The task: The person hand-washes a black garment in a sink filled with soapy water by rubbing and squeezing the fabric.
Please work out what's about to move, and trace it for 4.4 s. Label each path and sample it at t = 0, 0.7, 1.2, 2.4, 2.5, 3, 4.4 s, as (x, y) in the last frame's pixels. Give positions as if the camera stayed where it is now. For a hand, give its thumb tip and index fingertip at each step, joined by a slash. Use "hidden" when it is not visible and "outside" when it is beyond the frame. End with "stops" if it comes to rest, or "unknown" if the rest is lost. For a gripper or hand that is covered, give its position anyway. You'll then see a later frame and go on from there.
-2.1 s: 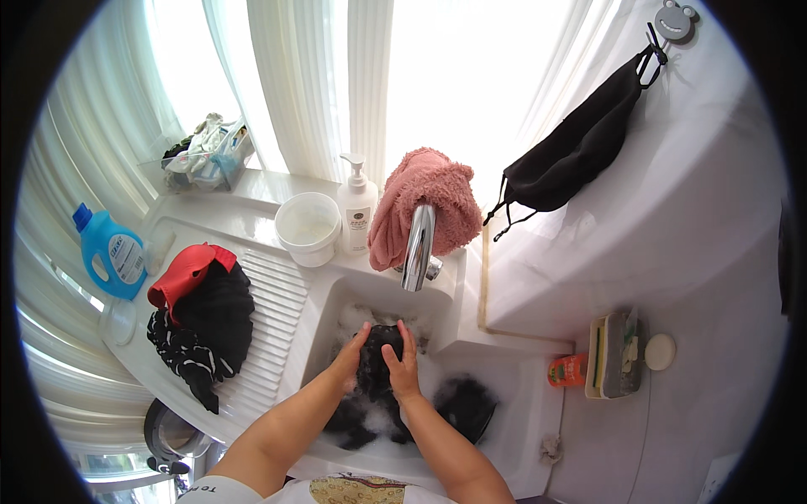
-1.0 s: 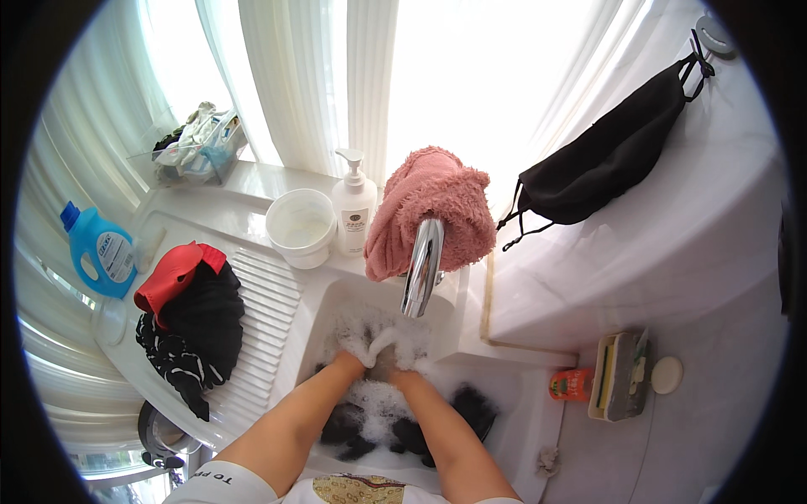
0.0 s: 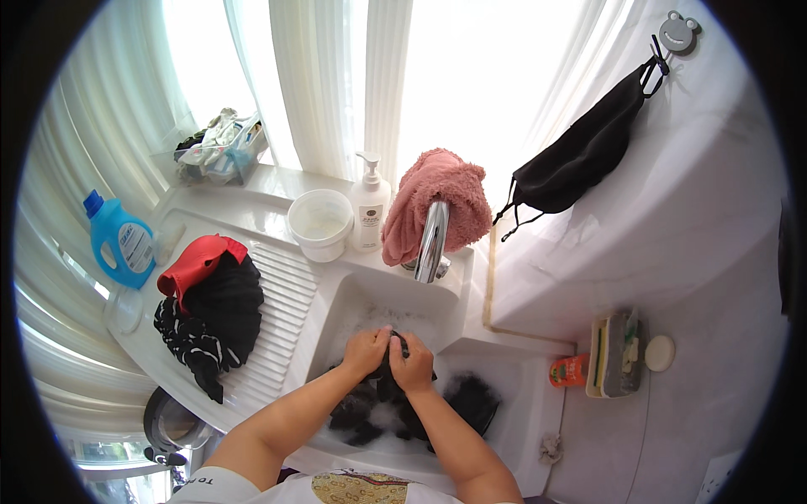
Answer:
left hand: (388, 329)/(379, 335) (366, 335)/(369, 326) (378, 323)/(398, 336) (352, 368)/(350, 363) (356, 361)/(353, 354) (383, 367)/(371, 331) (380, 347)/(375, 343)
right hand: (395, 337)/(400, 334) (390, 357)/(398, 342) (373, 360)/(391, 357) (400, 366)/(403, 353) (401, 367)/(404, 355) (400, 364)/(410, 341) (384, 354)/(396, 351)

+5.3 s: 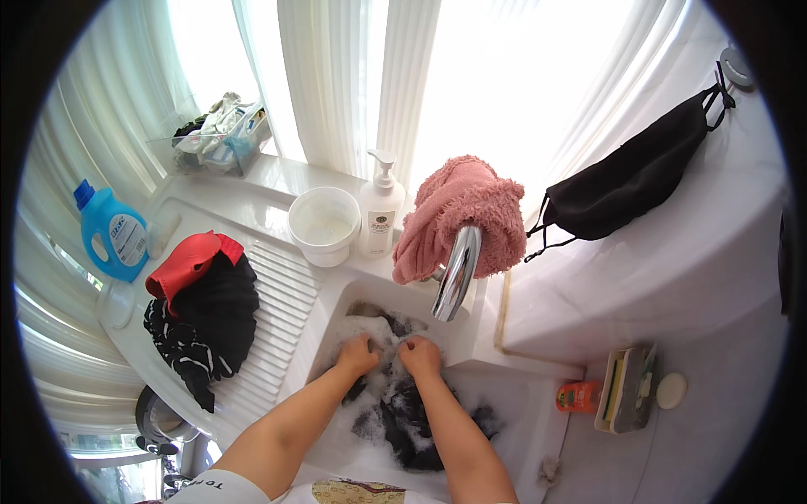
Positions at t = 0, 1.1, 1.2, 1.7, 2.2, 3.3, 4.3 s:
black garment: (401, 403) (400, 413) (392, 412) (402, 404) (397, 389) (399, 398) (384, 375)
left hand: (376, 361)/(370, 341) (377, 344)/(379, 355) (383, 344)/(377, 353) (386, 364)/(379, 343) (362, 315)/(369, 325) (382, 376)/(377, 349) (366, 321)/(352, 323)
right hand: (395, 356)/(403, 342) (384, 368)/(393, 370) (388, 360)/(395, 364) (397, 372)/(398, 351) (404, 349)/(422, 330) (395, 387)/(399, 355) (410, 377)/(415, 360)

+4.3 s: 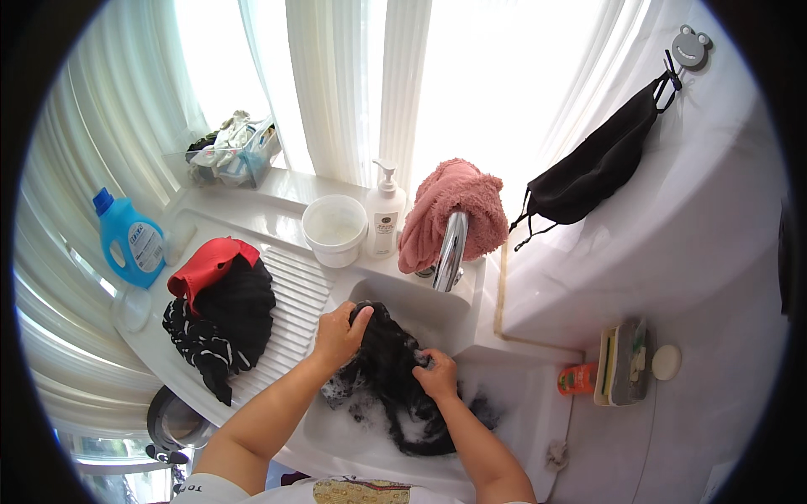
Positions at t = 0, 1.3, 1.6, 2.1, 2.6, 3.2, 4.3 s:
black garment: (391, 365) (413, 382) (407, 392) (409, 414) (411, 380) (408, 395) (415, 388)
left hand: (373, 312)/(361, 315) (372, 356)/(380, 350) (385, 373)/(388, 346) (378, 374)/(377, 371) (372, 343)/(387, 326) (386, 378)/(389, 349) (386, 349)/(396, 332)
right hand: (416, 369)/(420, 353) (455, 379)/(444, 349) (409, 389)/(413, 356) (398, 382)/(402, 379) (458, 375)/(451, 350) (390, 385)/(393, 348) (463, 384)/(456, 368)

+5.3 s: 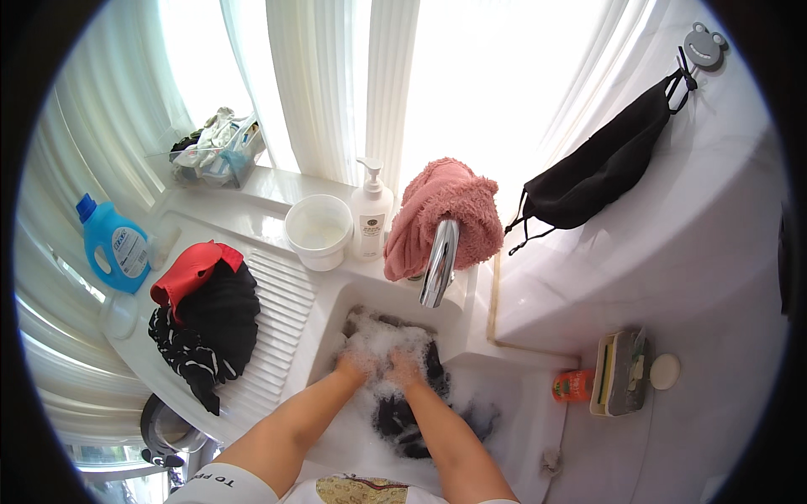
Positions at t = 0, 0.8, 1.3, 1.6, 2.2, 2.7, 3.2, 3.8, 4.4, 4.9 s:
black garment: (401, 403) (396, 390) (398, 415) (391, 385) (393, 399) (385, 396) (386, 390) (389, 398) stops
left hand: (370, 365)/(371, 357) (375, 348)/(369, 321) (377, 378)/(372, 372) (369, 343)/(368, 339) (381, 353)/(392, 360) (364, 348)/(377, 360) (377, 337)/(375, 343) (372, 356)/(362, 342) (378, 343)/(389, 360) (367, 353)/(378, 370)
right hand: (386, 360)/(387, 343) (420, 375)/(430, 350) (385, 385)/(390, 356) (397, 363)/(412, 345) (396, 371)/(405, 361) (360, 371)/(373, 375) (405, 337)/(411, 341) (394, 358)/(404, 349) (384, 356)/(393, 363) (348, 387)/(358, 393)

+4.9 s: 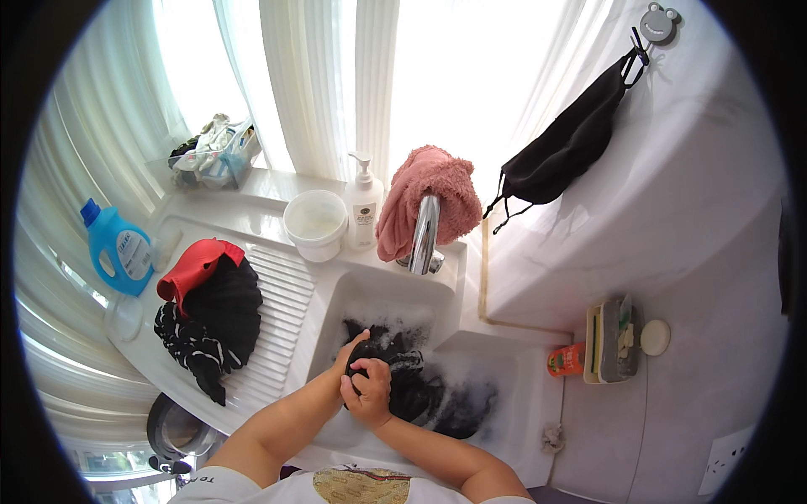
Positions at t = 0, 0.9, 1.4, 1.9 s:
left hand: (371, 339)/(382, 355) (370, 318)/(369, 316) (378, 326)/(388, 331) (373, 331)/(384, 342)
right hand: (354, 370)/(364, 376) (404, 328)/(408, 327) (379, 340)/(386, 342) (379, 343)/(383, 344)

